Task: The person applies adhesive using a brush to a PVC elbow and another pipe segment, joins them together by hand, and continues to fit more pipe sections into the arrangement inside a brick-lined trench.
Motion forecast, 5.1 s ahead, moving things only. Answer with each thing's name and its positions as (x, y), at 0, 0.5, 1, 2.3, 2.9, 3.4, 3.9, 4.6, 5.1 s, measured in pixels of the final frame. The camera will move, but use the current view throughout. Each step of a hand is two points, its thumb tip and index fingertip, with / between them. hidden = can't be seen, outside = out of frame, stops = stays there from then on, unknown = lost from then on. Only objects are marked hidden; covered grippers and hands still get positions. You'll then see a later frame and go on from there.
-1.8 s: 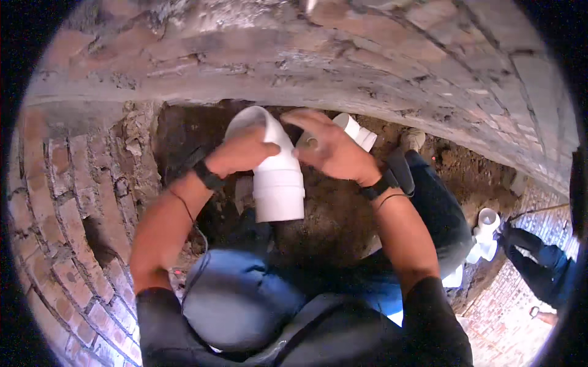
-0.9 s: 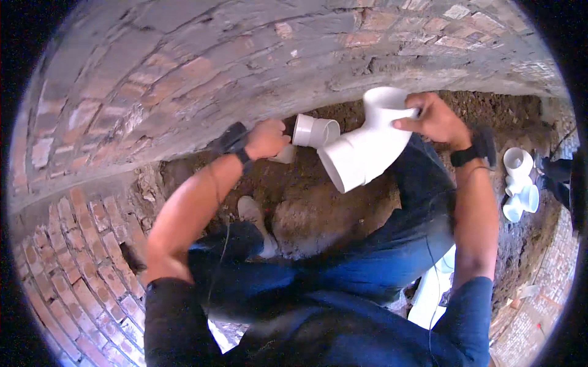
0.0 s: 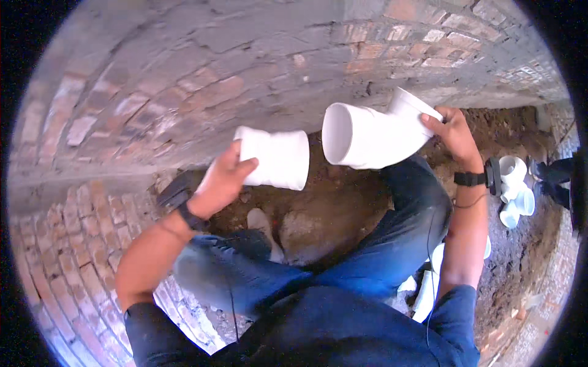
white PVC 90-degree elbow: (386, 138) (346, 200) (344, 206) (364, 224) (364, 224) (362, 220) (360, 215) (361, 212) (345, 207)
white PVC 45-degree elbow: (271, 159) (212, 214) (227, 226) (262, 237) (273, 237) (276, 238) (276, 236) (283, 231) (266, 229)
left hand: (262, 161)/(263, 143) (194, 229)/(189, 204) (237, 245)/(226, 240) (263, 247)/(257, 240) (279, 250)/(269, 247) (285, 249)/(277, 231) (290, 247)/(284, 247) (300, 240)/(291, 246) (284, 237)/(274, 244)
right hand: (424, 117)/(426, 122) (389, 170)/(394, 172) (381, 182)/(387, 180) (384, 199)/(396, 183) (382, 202)/(397, 183) (377, 201)/(396, 180) (364, 182)/(381, 171) (363, 173)/(381, 172) (349, 173)/(360, 163)

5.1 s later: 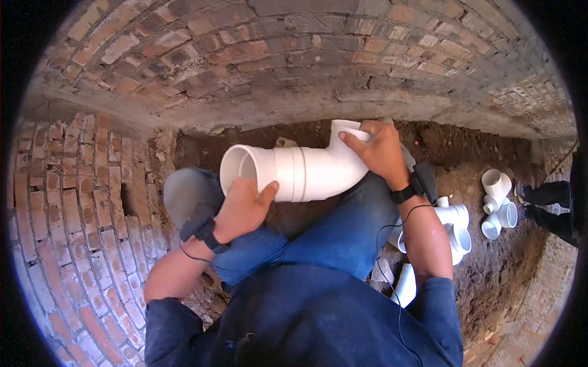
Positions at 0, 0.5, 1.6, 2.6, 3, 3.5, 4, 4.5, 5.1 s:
white PVC 90-degree elbow: (336, 168) (216, 141) (224, 138) (220, 137) (221, 136) (219, 137) stops
white PVC 45-degree elbow: (261, 172) (173, 151) (197, 148) (195, 149) (197, 153) (194, 154) stops
left hand: (277, 181)/(265, 191) (176, 150)/(168, 154) (208, 148)/(205, 152) (205, 152)/(205, 155) (209, 155)/(208, 156) (208, 158)/(208, 157) (206, 155)/(204, 155) (206, 154)/(205, 155) (190, 165)/(194, 165)
right hand: (344, 135)/(354, 131) (285, 143)/(289, 133) (275, 182)/(275, 177) (244, 180)/(246, 178) (217, 151)/(219, 150) (204, 148)/(205, 147) (201, 147)/(200, 143) (204, 147)/(202, 142) (196, 144)/(198, 139)

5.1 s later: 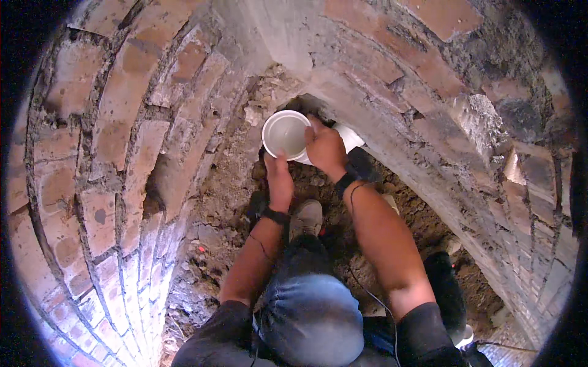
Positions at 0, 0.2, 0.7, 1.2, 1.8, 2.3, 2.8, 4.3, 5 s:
white PVC 90-degree elbow: (345, 139) (346, 136) (348, 135) (349, 136) (339, 146) (335, 147) (341, 143) stops
left hand: (279, 148)/(277, 143) (268, 136)/(280, 132) (266, 134)/(283, 131) (265, 134)/(280, 132) (264, 133)/(275, 130) (263, 133)/(270, 130) (275, 133)/(288, 134) (285, 140)/(290, 136) (288, 143)/(293, 141)
right hand: (307, 127)/(310, 117) (308, 130)/(310, 122) (307, 129)/(310, 125) (306, 129)/(309, 124) (314, 182)/(317, 170) (315, 206)/(316, 194) (306, 152)/(323, 135) (309, 137)/(314, 127) (310, 143)/(317, 130)

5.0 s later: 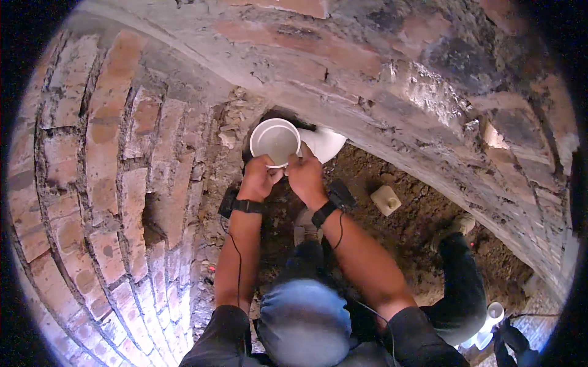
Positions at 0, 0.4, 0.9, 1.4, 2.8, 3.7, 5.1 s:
white PVC 90-degree elbow: (322, 144) (319, 148) (332, 147) (331, 139) (329, 139) (330, 139) (479, 308)
white PVC 45-degree elbow: (277, 143) (276, 165) (289, 165) (295, 152) (303, 156) (302, 153) (432, 297)
left hand: (271, 157)/(276, 154) (270, 180)/(272, 166) (290, 184)/(289, 173) (287, 166)/(288, 151) (289, 171)/(279, 139) (284, 166)/(277, 130) (393, 342)/(414, 279)
right hand: (292, 153)/(297, 139) (291, 174)/(300, 158) (305, 160)/(307, 145) (315, 147)/(319, 139) (313, 167)/(320, 147) (307, 162)/(314, 144) (513, 291)/(510, 255)

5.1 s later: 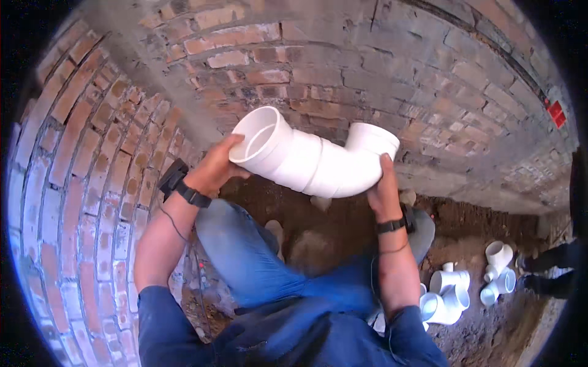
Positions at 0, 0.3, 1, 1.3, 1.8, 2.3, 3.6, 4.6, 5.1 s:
white PVC 90-degree elbow: (352, 169) (339, 190) (328, 202) (322, 198) (324, 209) (340, 217) (359, 228) (356, 228) (361, 226)
white PVC 45-degree elbow: (276, 149) (262, 140) (274, 136) (260, 137) (270, 140) (295, 147) (306, 215) (303, 221) (308, 219)
left hand: (242, 138)/(259, 141) (215, 109)/(242, 105) (231, 100)/(252, 101) (218, 108)/(236, 105) (229, 106)/(251, 103) (264, 111)/(276, 106) (312, 226)/(320, 218) (311, 234)/(318, 225) (308, 200)/(322, 200)
right hand: (385, 151)/(370, 144) (390, 192)/(382, 167) (360, 222)/(382, 193) (352, 218)/(384, 179) (358, 210)/(368, 217) (370, 203)/(373, 219) (374, 204)/(385, 217) (370, 199)/(383, 210) (377, 216)/(391, 225)

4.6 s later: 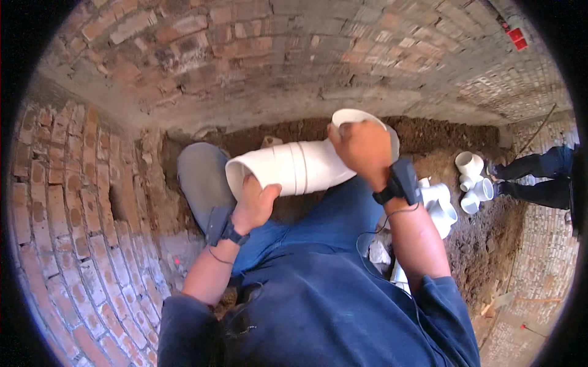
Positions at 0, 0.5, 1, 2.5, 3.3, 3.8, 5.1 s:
white PVC 90-degree elbow: (325, 163) (331, 159) (334, 159) (347, 149) (329, 137) (315, 129) (208, 144)
white PVC 45-degree elbow: (263, 172) (268, 169) (272, 164) (270, 135) (291, 120) (244, 75) (183, 160)
left hand: (276, 185)/(281, 171) (260, 147)/(277, 142) (282, 167)/(280, 162) (294, 133)/(285, 135) (273, 172)/(238, 118) (253, 115)/(214, 73) (196, 163)/(190, 173)
right hand: (333, 127)/(349, 135) (347, 143)/(365, 151) (346, 136)/(363, 149) (364, 125)/(379, 139) (372, 117)/(382, 144) (350, 101)/(355, 124) (246, 165)/(247, 158)

